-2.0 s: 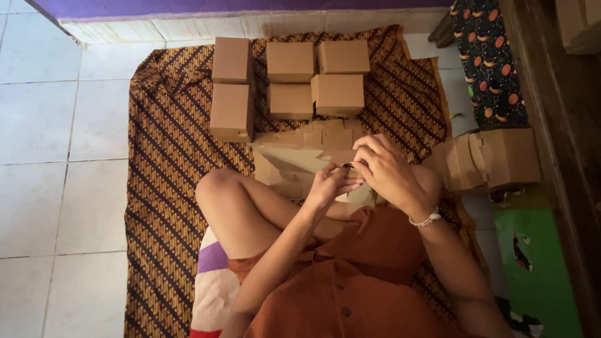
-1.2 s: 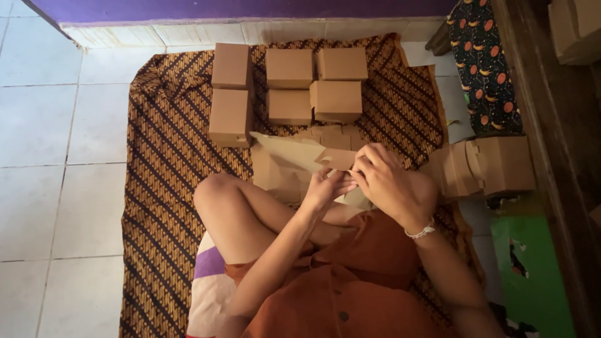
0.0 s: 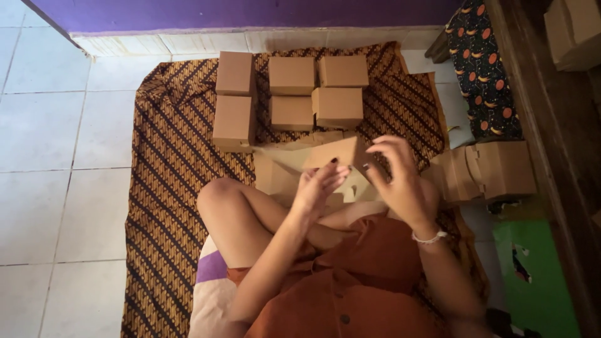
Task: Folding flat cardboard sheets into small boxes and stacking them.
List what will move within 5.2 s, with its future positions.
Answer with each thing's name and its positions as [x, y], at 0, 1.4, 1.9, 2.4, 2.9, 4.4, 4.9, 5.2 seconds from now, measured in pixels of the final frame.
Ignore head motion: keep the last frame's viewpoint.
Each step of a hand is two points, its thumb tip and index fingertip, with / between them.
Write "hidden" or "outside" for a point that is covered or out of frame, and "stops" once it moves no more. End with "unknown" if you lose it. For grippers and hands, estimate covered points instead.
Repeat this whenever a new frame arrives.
folding brown cardboard box blank: [324, 164] [338, 171] [321, 159] [312, 153] [315, 165] [336, 177] stops
left hand: [333, 163]/[333, 166] [329, 170]/[326, 161] [317, 160]/[312, 146] [336, 166]/[326, 147] [359, 196]/[346, 182] [338, 170]/[348, 178] [338, 169]/[346, 176] [336, 171]/[342, 171]
right hand: [368, 161]/[368, 150] [371, 165]/[373, 160] [366, 171]/[361, 171] [347, 175]/[353, 167] [355, 161]/[359, 167] [361, 165]/[359, 166] [362, 169]/[360, 170] [360, 172]/[360, 171]

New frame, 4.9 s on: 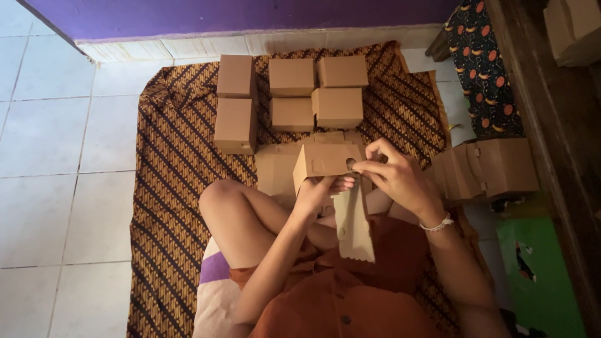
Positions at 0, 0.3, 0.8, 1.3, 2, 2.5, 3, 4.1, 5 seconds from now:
folding brown cardboard box blank: [336, 175] [336, 172] [340, 172] [319, 161] [351, 161] [353, 169] [351, 181] [339, 167] [325, 164]
left hand: [338, 167]/[347, 174] [337, 170]/[343, 170] [351, 178]/[350, 170] [343, 174]/[330, 165] [353, 196]/[352, 202] [346, 191]/[357, 183] [346, 164]/[348, 171] [337, 158]/[340, 161] [336, 166]/[334, 175]
right hand: [362, 167]/[360, 169] [360, 170]/[361, 170] [364, 170]/[369, 172] [361, 177]/[355, 172] [406, 139]/[393, 111] [395, 148]/[392, 140] [366, 164]/[359, 160] [360, 175]/[360, 169] [382, 165]/[380, 165]

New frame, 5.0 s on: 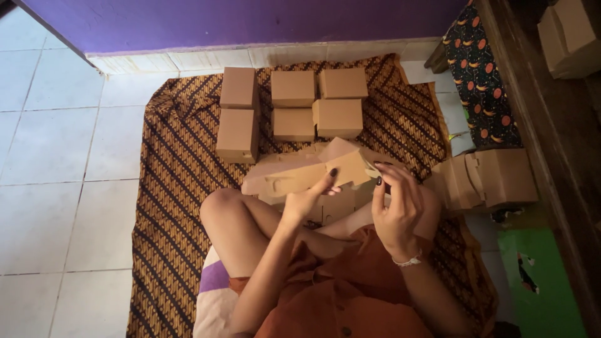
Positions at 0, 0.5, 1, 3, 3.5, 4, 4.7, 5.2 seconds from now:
folding brown cardboard box blank: [324, 173] [326, 183] [325, 185] [316, 179] [309, 164] [319, 171] [325, 166] [333, 164]
left hand: [335, 175]/[333, 184] [355, 188]/[355, 183] [322, 200]/[336, 184] [321, 193]/[323, 171] [278, 152]/[287, 149] [269, 156]/[277, 149] [342, 209]/[332, 174] [334, 216]/[337, 198]
right hand: [381, 174]/[378, 175] [370, 172]/[372, 173] [367, 173]/[372, 175] [350, 195]/[338, 181] [343, 203]/[368, 154] [346, 185]/[366, 150] [350, 156]/[370, 141] [352, 154]/[378, 140]

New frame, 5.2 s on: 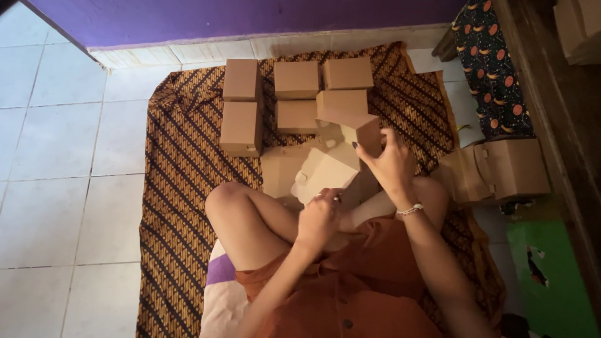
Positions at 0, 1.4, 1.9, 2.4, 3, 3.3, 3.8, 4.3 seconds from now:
folding brown cardboard box blank: [336, 158] [330, 195] [335, 202] [328, 199] [338, 190] [333, 183] [325, 198] [322, 196]
left hand: [338, 210]/[341, 192] [329, 187]/[320, 169] [320, 169]/[317, 176] [328, 179]/[325, 177] [339, 188]/[327, 182] [361, 204]/[360, 211] [353, 188]/[360, 190] [350, 185]/[357, 184]
right hand: [355, 148]/[382, 133] [356, 158]/[353, 159] [364, 163]/[357, 167] [360, 170]/[351, 160] [358, 170]/[362, 174] [358, 168]/[366, 171] [360, 180]/[364, 177] [360, 177]/[364, 175]

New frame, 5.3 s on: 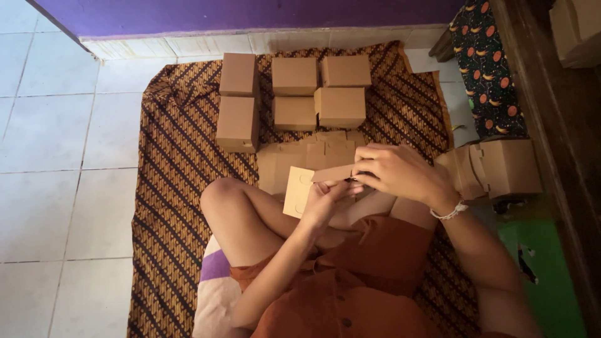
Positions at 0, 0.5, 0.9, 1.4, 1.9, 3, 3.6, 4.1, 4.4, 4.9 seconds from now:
folding brown cardboard box blank: [324, 186] [325, 184] [324, 183] [327, 182] [324, 175] [338, 167] [344, 167] [346, 165] [337, 160] [341, 159]
left hand: [351, 183]/[355, 185] [354, 183]/[356, 184] [353, 181]/[355, 184] [350, 173]/[354, 183] [345, 168]/[341, 177] [353, 177]/[346, 182] [358, 177]/[347, 182] [349, 161]/[337, 155] [357, 167]/[346, 160] [343, 159]/[343, 159]
right hand: [360, 176]/[362, 170] [357, 174]/[362, 171] [357, 174]/[360, 170] [363, 179]/[367, 176] [384, 188]/[376, 178] [383, 185]/[395, 154] [395, 177]/[388, 155] [393, 164]/[382, 145] [377, 163]/[366, 143] [368, 161]/[357, 144]

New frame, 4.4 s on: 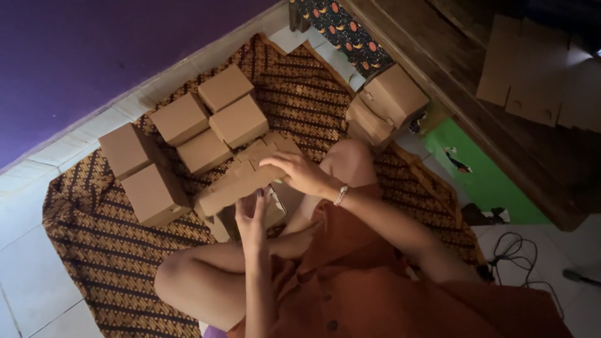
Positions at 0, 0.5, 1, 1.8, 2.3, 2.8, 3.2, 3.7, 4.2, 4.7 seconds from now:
folding brown cardboard box blank: [246, 195] [248, 192] [250, 197] [241, 214] [250, 215] [257, 226] [263, 234] [267, 233] [258, 221] [250, 215]
left hand: [262, 192]/[254, 189] [250, 191]/[253, 189] [249, 192]/[251, 190] [241, 200]/[248, 209] [240, 204]/[249, 209] [255, 207]/[259, 207] [256, 214]/[262, 220] [256, 218]/[260, 217] [251, 219]/[250, 212] [255, 217]/[249, 206]
right hand: [283, 171]/[260, 163] [271, 178]/[249, 173] [268, 182]/[249, 178] [272, 202]/[254, 188] [269, 197]/[270, 197] [272, 198]/[270, 192] [272, 199]/[267, 191] [270, 198]/[267, 194] [266, 193]/[265, 192] [265, 197]/[265, 195]

